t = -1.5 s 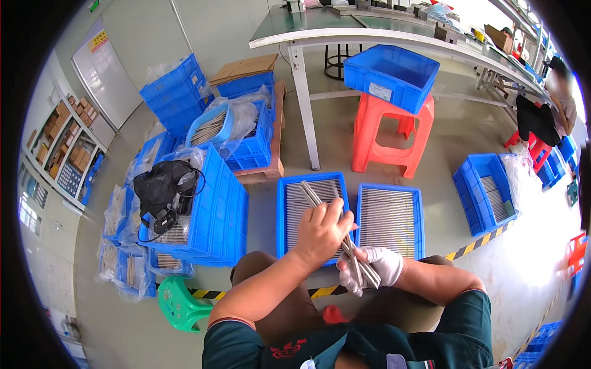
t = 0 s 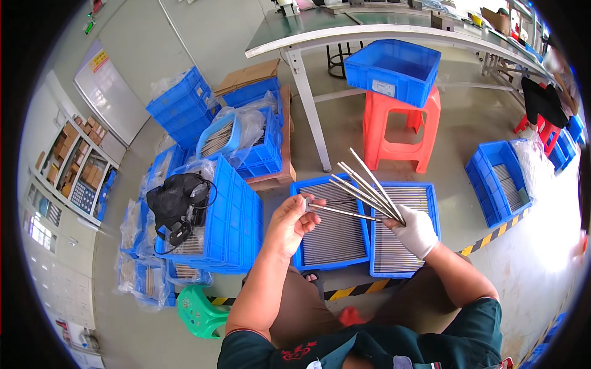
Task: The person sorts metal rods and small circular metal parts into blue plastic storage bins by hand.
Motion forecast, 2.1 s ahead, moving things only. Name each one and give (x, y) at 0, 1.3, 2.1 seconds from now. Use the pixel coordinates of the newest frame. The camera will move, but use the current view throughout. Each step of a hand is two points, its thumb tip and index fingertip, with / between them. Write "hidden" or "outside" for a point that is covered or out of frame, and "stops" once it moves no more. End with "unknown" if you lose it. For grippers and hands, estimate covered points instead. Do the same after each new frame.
bundle of metal rods: (369, 196) (364, 200) (363, 210)
small circular metal part: (306, 204) hidden (310, 219)
left hand: (300, 199)/(311, 198) (302, 203)/(304, 210) (306, 209)/(315, 212)
right hand: (386, 220)/(395, 218) (388, 224)/(398, 222) (380, 239)/(384, 231)

